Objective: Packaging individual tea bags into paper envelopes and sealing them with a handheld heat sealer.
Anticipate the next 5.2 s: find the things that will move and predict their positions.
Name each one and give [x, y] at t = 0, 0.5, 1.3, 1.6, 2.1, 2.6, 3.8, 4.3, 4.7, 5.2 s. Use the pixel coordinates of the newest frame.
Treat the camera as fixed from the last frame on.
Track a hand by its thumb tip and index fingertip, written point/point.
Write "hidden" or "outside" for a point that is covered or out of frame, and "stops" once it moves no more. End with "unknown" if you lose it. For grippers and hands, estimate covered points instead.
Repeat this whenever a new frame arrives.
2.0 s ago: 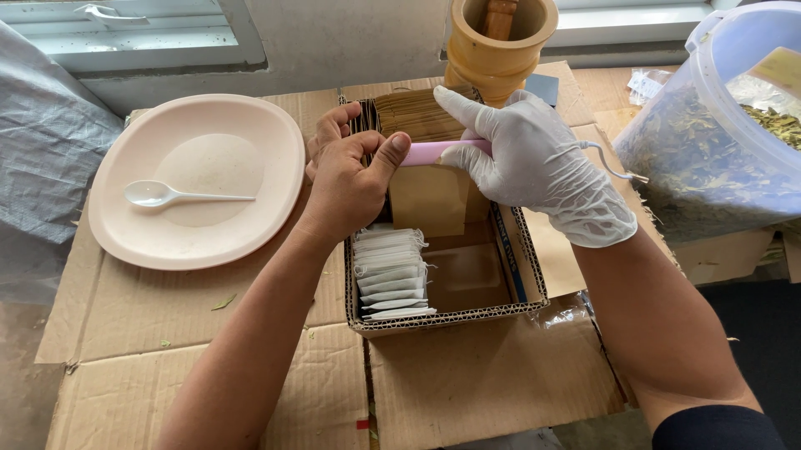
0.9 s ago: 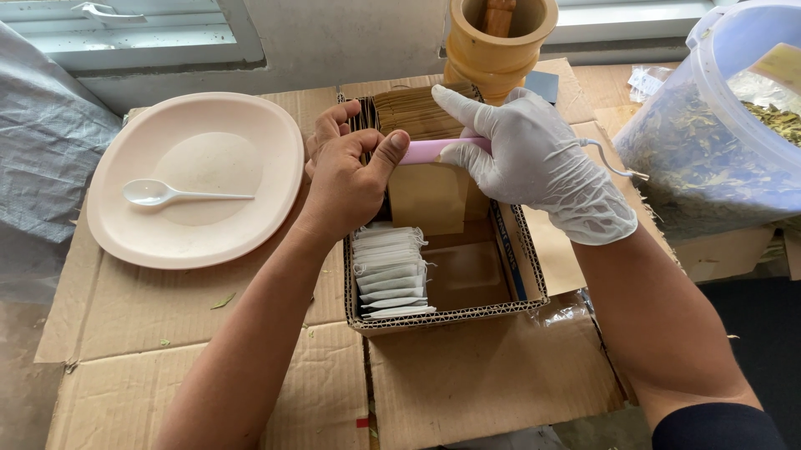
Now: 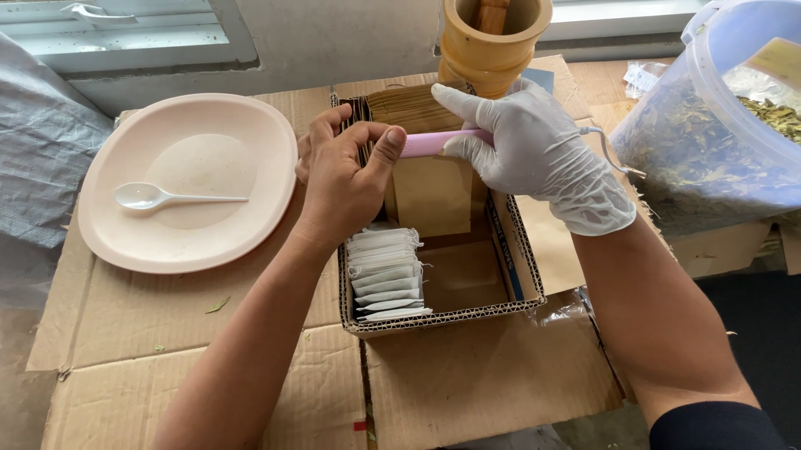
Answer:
pink handheld heat sealer: [448, 141] [464, 126] [475, 115] [458, 142] [460, 143] [479, 118] [667, 89] [617, 90] [603, 88] [625, 85]
brown paper envelope: [433, 193] [447, 184] [454, 176] [444, 190] [452, 199] stops
left hand: [399, 132]/[398, 139] [410, 142]/[404, 145] [412, 142]/[407, 134] [414, 150]/[406, 143] [415, 157]/[404, 149] [411, 148]/[395, 130] [560, 124]/[551, 112] [554, 134]/[524, 142] [542, 147]/[521, 145] [546, 147]/[532, 153]
right hand: [449, 143]/[438, 88] [468, 127]/[457, 69] [478, 119]/[472, 55] [457, 146]/[444, 87] [452, 160]/[447, 98] [476, 141]/[469, 68] [577, 154]/[617, 84] [532, 167]/[555, 112] [523, 163]/[558, 149] [543, 157]/[559, 125]

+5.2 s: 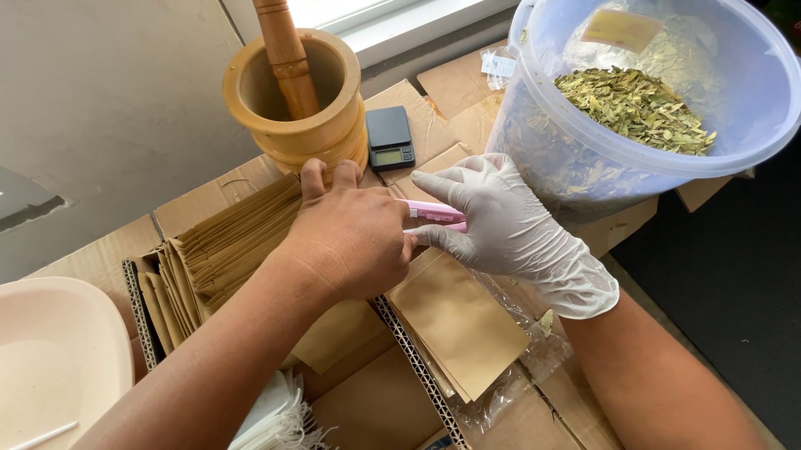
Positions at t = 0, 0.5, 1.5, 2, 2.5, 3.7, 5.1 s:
pink handheld heat sealer: [437, 215] [447, 229] outside outside outside outside hidden
brown paper envelope: [333, 326] [333, 326] [323, 323] [241, 369] [265, 366] [277, 361] [291, 358]
left hand: [406, 238]/[399, 236] [413, 242]/[438, 227] [278, 338]/[280, 302] [153, 407]/[150, 367] [228, 398]/[180, 311] [235, 375]/[220, 360] [258, 350]/[237, 362]
right hand: [411, 240]/[416, 192] [416, 247]/[409, 188] [337, 331]/[285, 239] [286, 373]/[224, 250] [215, 344]/[137, 262] [302, 312]/[233, 280] [323, 296]/[254, 266]

